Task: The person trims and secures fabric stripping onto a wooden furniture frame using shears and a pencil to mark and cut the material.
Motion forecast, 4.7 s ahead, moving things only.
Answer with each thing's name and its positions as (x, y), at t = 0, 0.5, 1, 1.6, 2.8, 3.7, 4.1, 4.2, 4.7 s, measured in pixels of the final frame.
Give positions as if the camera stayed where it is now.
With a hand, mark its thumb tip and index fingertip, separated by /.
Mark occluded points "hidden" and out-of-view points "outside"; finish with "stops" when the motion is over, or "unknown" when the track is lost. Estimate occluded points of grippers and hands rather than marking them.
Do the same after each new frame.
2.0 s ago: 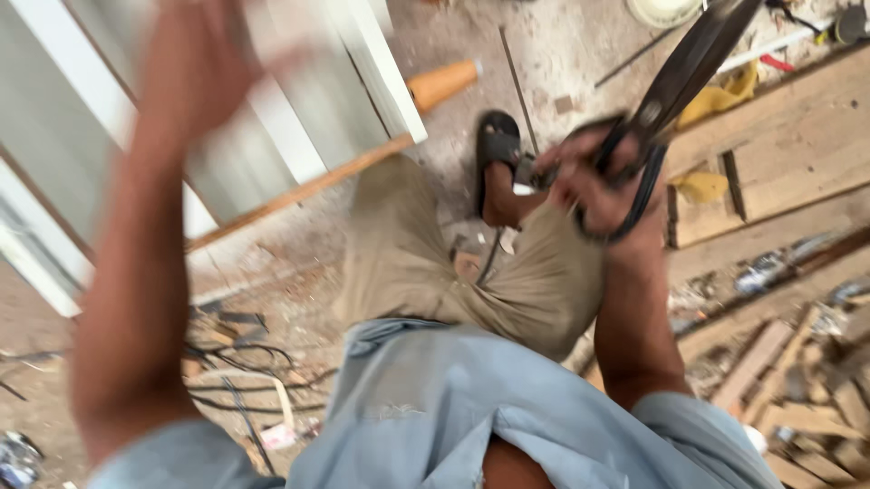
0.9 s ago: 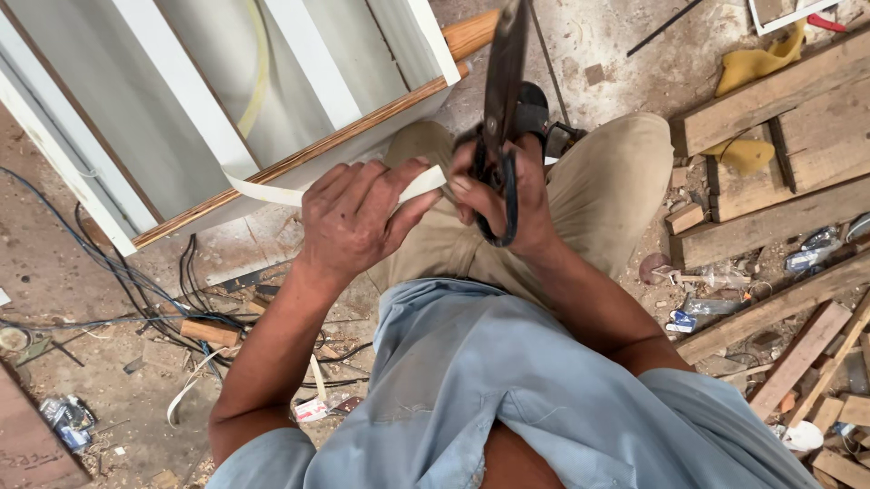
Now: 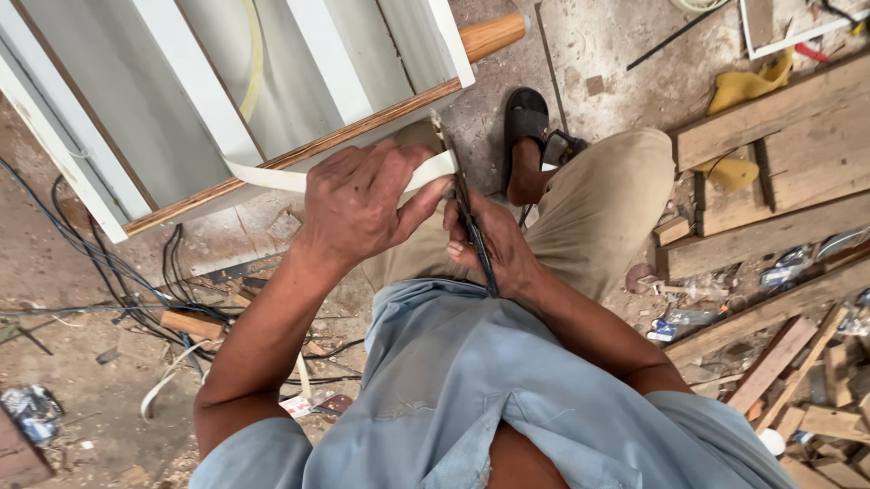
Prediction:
large black shears: (464, 204) (470, 210) (474, 208) (483, 198) (661, 86) (547, 145) (467, 203) stops
long white edge banding strip: (269, 178) (259, 178) (253, 183) (248, 194) (259, 180) (261, 183) (259, 180) (257, 179) (256, 187)
right hand: (448, 252)/(450, 219) (447, 253)/(454, 224) (445, 240)/(461, 227) (450, 231)/(467, 223) (634, 117)/(600, 133) (537, 171)/(510, 168) (446, 242)/(449, 228) (445, 244)/(450, 228) (445, 250)/(451, 231)

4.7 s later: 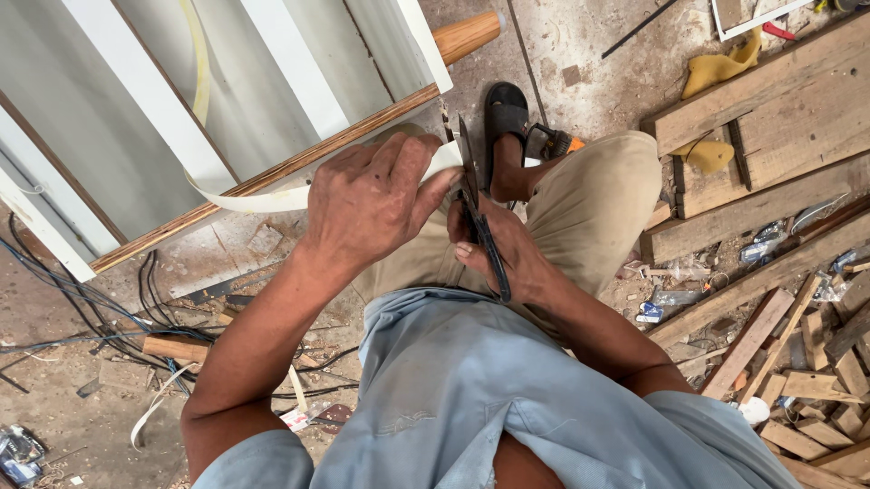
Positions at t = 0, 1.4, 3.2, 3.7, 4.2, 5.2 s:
large black shears: (472, 201) (477, 197) hidden hidden (596, 93) (596, 93)
long white edge banding strip: (256, 202) (255, 205) (277, 178) (279, 163) (276, 161) (262, 168)
left hand: (457, 172)/(423, 149) (455, 174)/(420, 152) (436, 105)/(413, 87) stops

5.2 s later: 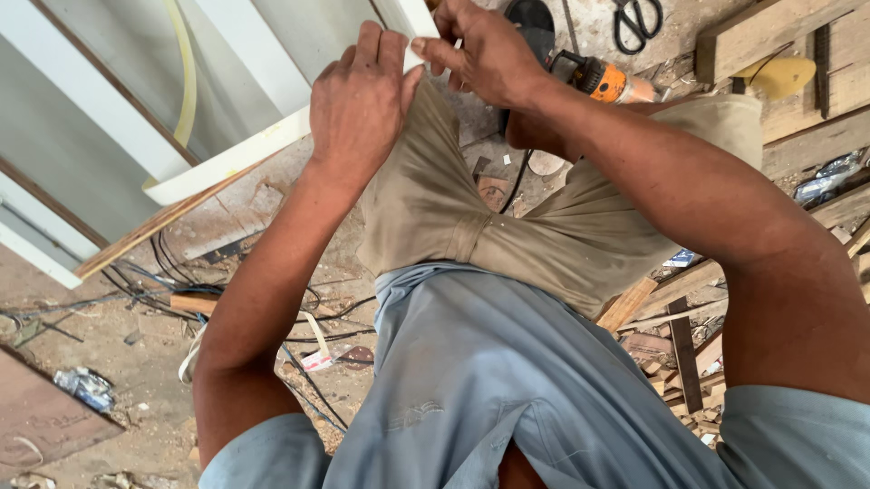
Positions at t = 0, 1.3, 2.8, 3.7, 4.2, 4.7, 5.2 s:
long white edge banding strip: (231, 162) (214, 172) (226, 172) (241, 173) (322, 120) (320, 113) (215, 177)
left hand: (420, 68)/(393, 42) (367, 103)/(340, 70) (373, 101)/(347, 96) (357, 126)/(328, 93) (326, 145)/(297, 125) (321, 139)/(297, 120) (337, 132)/(307, 104)
right hand: (416, 42)/(434, 35) (428, 127)/(387, 68) (394, 85)/(365, 58) (397, 87)/(375, 68) (398, 79)/(378, 61) (384, 107)/(343, 78) (365, 121)/(318, 105)

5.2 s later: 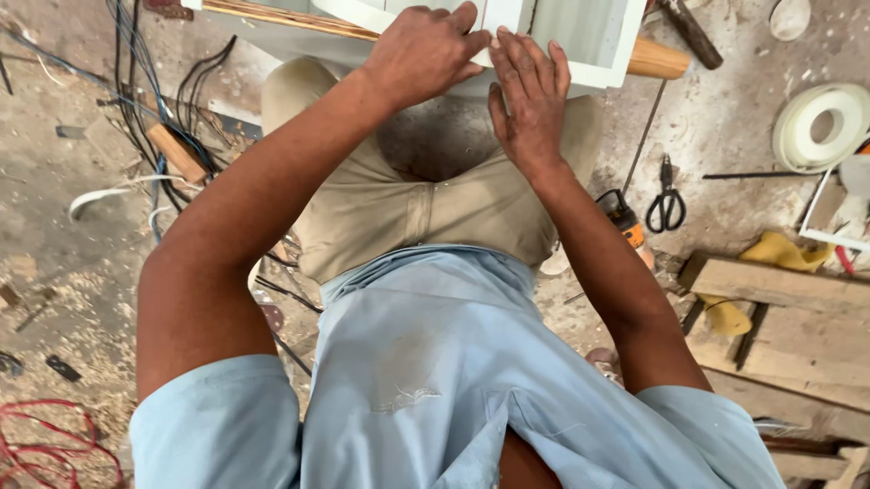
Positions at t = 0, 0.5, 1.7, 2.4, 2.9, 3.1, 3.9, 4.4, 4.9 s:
long white edge banding strip: (367, 18) (447, 52) (446, 48) (453, 48) (452, 51) (459, 50) (460, 49) (450, 47) (414, 36)
left hand: (478, 74)/(479, 38) (435, 69)/(432, 42) (436, 60)/(432, 26) (435, 63)/(435, 31) (440, 62)/(437, 31) stops
right hand: (495, 87)/(494, 43) (500, 89)/(493, 44) (462, 88)/(468, 30) (509, 97)/(492, 44) (486, 90)/(467, 38) (515, 101)/(494, 54) (509, 102)/(487, 48) (493, 100)/(470, 44) (481, 92)/(455, 40)

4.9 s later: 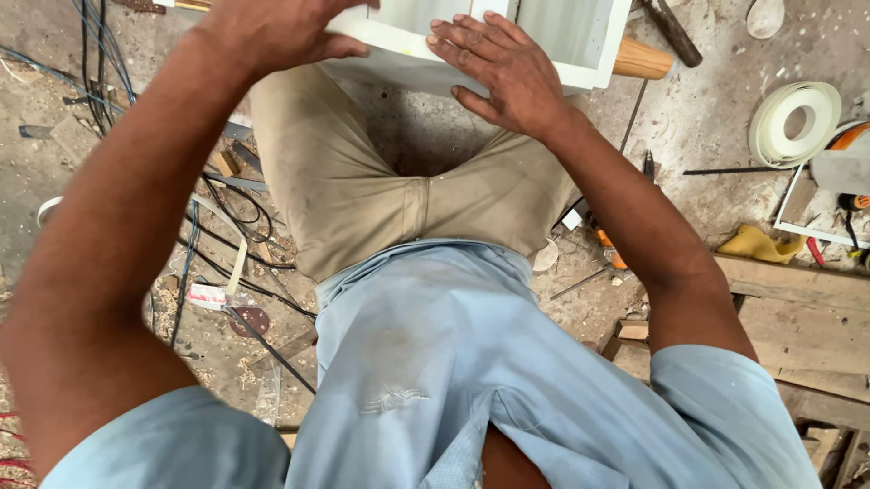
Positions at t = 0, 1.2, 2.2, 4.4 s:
long white edge banding strip: (387, 35) (344, 39) (358, 36) (320, 15)
right hand: (455, 95)/(429, 42) (393, 83)/(348, 36) (417, 95)/(374, 49) (408, 80)/(372, 29)

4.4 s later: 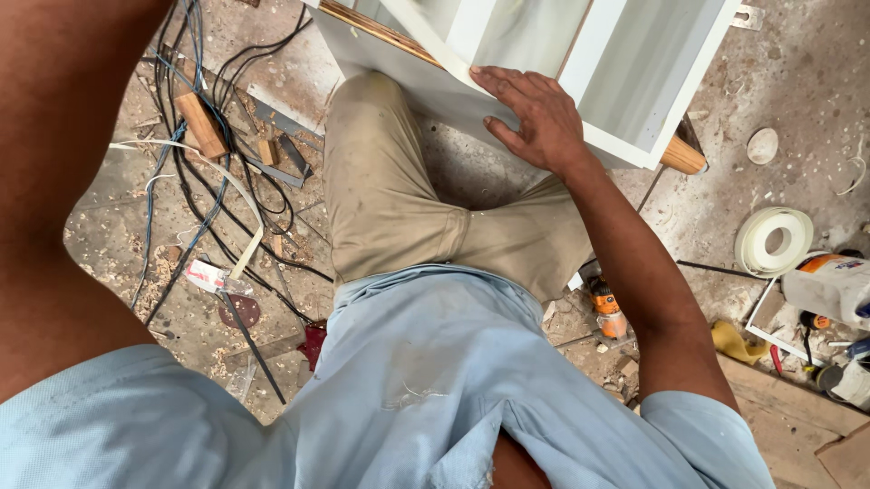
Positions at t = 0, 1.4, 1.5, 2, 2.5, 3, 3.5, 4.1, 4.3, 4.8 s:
long white edge banding strip: (435, 43) (407, 31) (408, 28) (399, 32) (403, 35) (401, 32) (405, 31) (418, 28) (411, 19) outside
right hand: (487, 123)/(475, 71) (486, 123)/(473, 70) (486, 121)/(473, 67) (483, 123)/(468, 67) (482, 121)/(469, 66) (470, 116)/(459, 54) (485, 85)/(489, 34) (473, 110)/(479, 74) (458, 92)/(463, 63) outside

